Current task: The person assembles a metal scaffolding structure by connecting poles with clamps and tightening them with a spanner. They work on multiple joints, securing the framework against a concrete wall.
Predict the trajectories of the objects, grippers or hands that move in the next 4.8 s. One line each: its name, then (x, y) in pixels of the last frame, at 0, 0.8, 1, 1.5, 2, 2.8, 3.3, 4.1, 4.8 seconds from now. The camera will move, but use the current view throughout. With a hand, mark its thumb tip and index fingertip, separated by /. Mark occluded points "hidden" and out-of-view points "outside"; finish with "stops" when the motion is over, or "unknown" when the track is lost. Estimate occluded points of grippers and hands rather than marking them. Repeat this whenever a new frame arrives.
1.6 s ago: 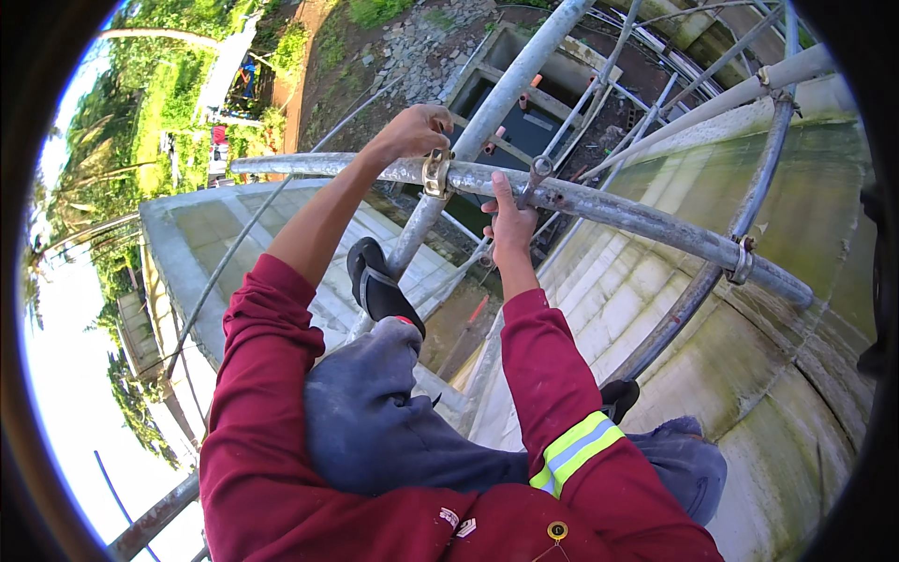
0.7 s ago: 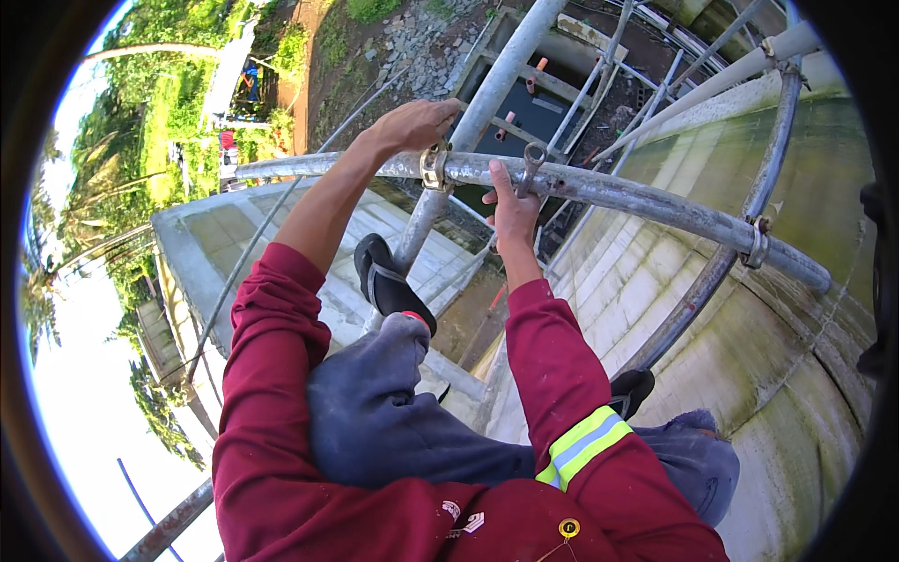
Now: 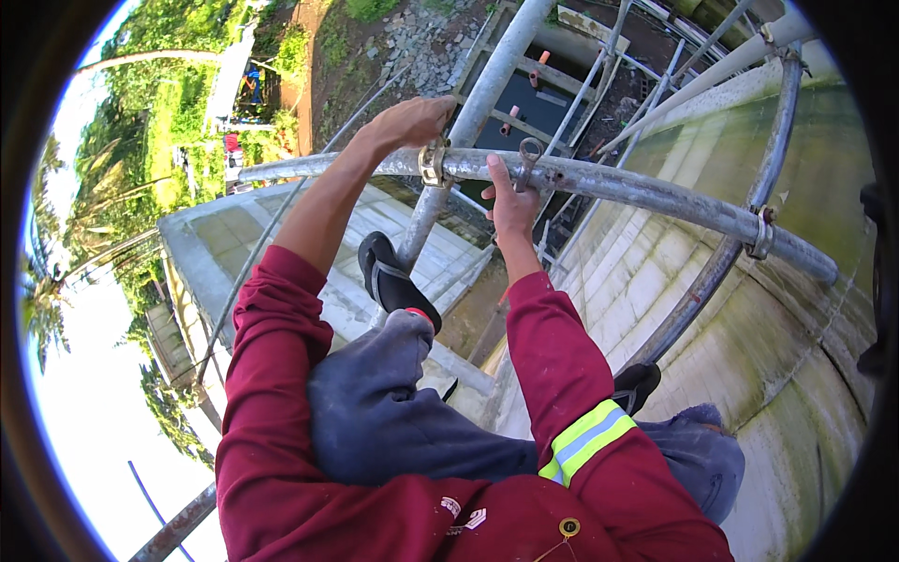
metal double-ended ring spanner: (515, 192) (517, 190) (516, 191) (516, 193) (518, 193) (518, 202) (486, 196) (490, 209) (495, 207)
left hand: (446, 115)/(440, 117) (442, 133)/(433, 125) (439, 131)/(435, 122) (438, 137)/(441, 127) (453, 117)/(436, 116) (441, 139)/(431, 136) (444, 148)/(431, 131) (445, 164)/(433, 156) (447, 157)/(437, 149)
right hand: (491, 157)/(493, 172) (492, 157)/(495, 168) (490, 156)/(494, 167) (491, 156)/(496, 166) (491, 157)/(496, 164) (506, 171)/(502, 179) (483, 166)/(478, 178) (480, 181)/(466, 187) (477, 170)/(465, 180)

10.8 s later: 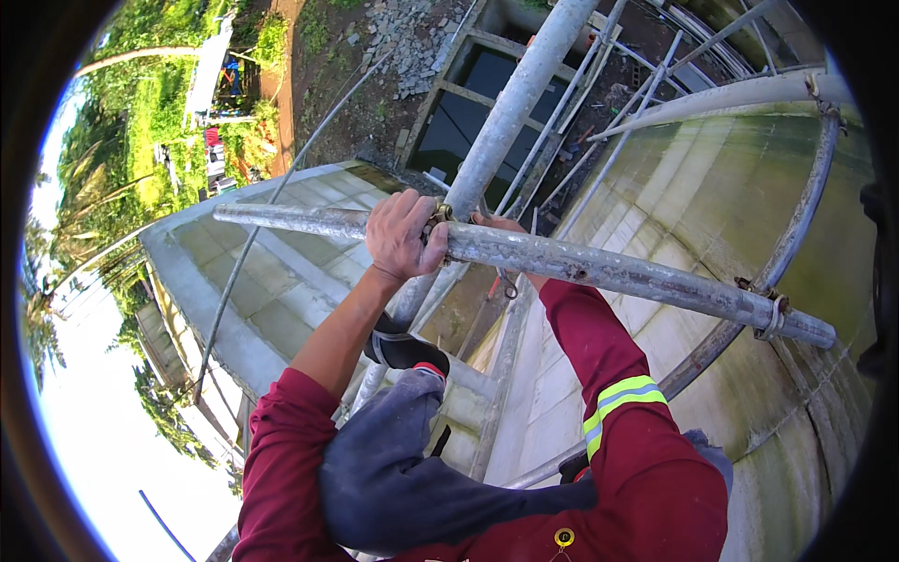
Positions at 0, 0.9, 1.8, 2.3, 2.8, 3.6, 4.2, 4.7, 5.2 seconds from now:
metal double-ended ring spanner: (497, 250) (500, 244) (463, 274) (454, 271) (516, 235) (484, 283) (571, 195) (569, 202) (537, 247)
right hand: (473, 213)/(461, 220) (491, 228)/(478, 233) (455, 268)/(449, 275) (447, 263)/(443, 266) (515, 248)/(506, 248) (472, 272)/(473, 267) (588, 178)/(574, 182) (593, 189)/(580, 195) (568, 252)/(554, 251)

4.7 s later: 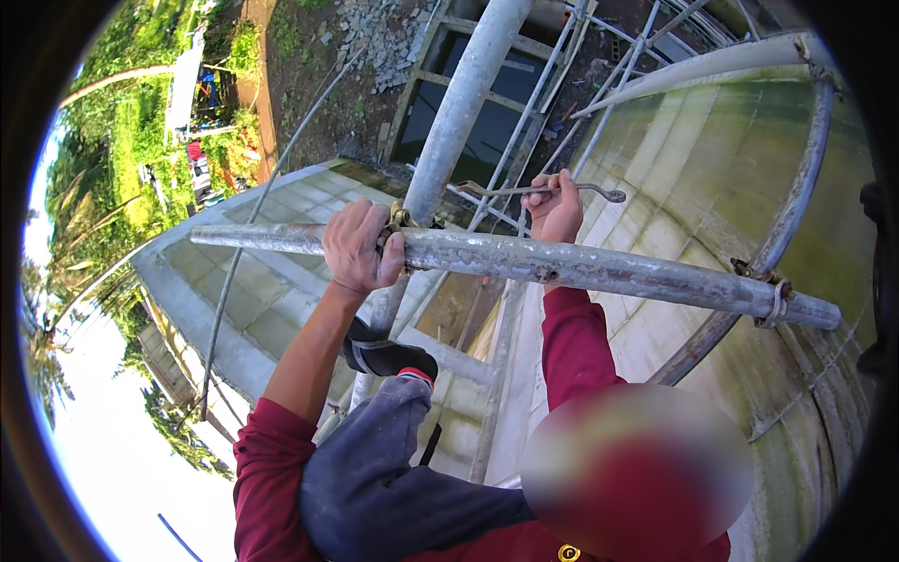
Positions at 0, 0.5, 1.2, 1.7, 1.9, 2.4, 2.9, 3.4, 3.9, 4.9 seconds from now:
metal double-ended ring spanner: (542, 190) (515, 239) (485, 270) (511, 198) (474, 175) (521, 233) (504, 246) (468, 169) (516, 243) (495, 266)
right hand: (567, 173)/(553, 180) (549, 241)/(534, 240) (518, 275)/(506, 259) (534, 178)/(513, 184) (477, 132)/(467, 149) (547, 226)/(529, 223) (533, 249)/(515, 242) (466, 127)/(463, 137) (538, 245)/(516, 238) (526, 269)/(513, 246)

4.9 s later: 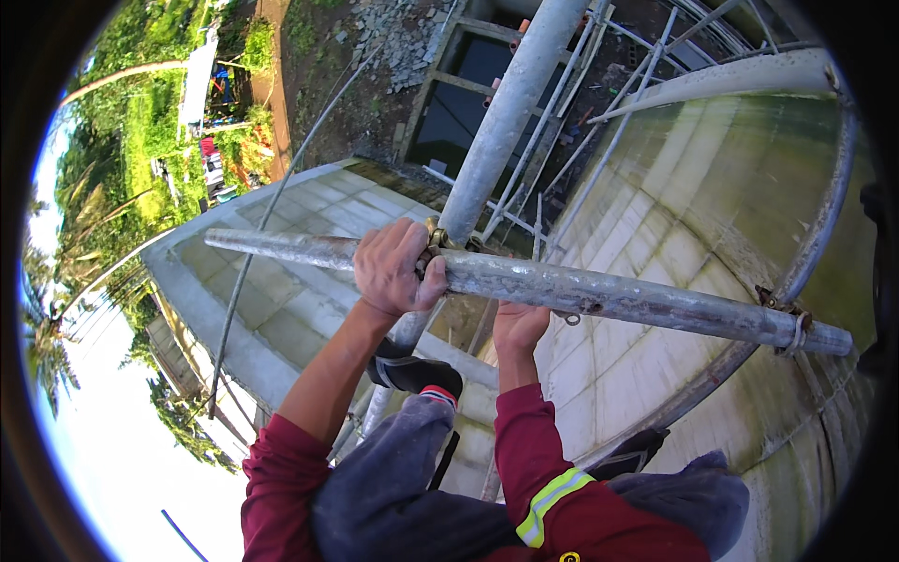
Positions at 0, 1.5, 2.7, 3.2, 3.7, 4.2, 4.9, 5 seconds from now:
metal double-ended ring spanner: (523, 281) (529, 277) (552, 217) (535, 290) (463, 292) (464, 296) (451, 275) (451, 276)
left hand: (447, 259)/(422, 244) (444, 259)/(419, 246) (444, 252)/(421, 242) (484, 291)/(484, 319) (469, 238)/(472, 258) (483, 239)/(468, 269) (473, 244)/(467, 260) (474, 243)/(468, 260)
right hand: (554, 285)/(541, 261) (566, 275)/(556, 261) (574, 195)/(554, 212) (511, 269)/(510, 269) (518, 327)/(521, 308) (456, 324)/(451, 332) (434, 311)/(431, 308) (434, 311)/(432, 308)

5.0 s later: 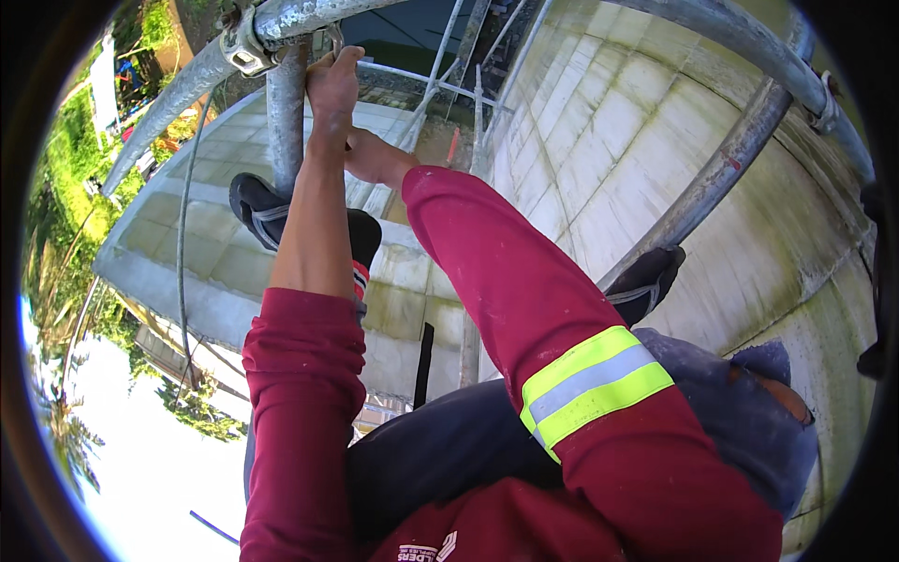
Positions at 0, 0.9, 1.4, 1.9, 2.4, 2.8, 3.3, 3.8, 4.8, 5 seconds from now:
metal double-ended ring spanner: (340, 96) (446, 24) (409, 36) (343, 92) (379, 93) (437, 34) (361, 101) (337, 94) (404, 83) (374, 91)
left hand: (358, 47)/(354, 68) outside (373, 31)/(407, 24) (351, 54)/(354, 67) (371, 46)/(379, 56) (419, 10)/(439, 22) (373, 57)/(364, 80) (352, 60)/(353, 76) (397, 45)/(400, 66) (386, 51)/(381, 69)
right hand: (332, 146)/(332, 147) (491, 23)/(491, 6) (458, 61)/(464, 57) (325, 146)/(331, 143) (375, 146)/(388, 146) (487, 63)/(518, 72) (355, 152)/(363, 170) (330, 152)/(331, 148) (414, 134)/(430, 144) (373, 143)/(380, 155)

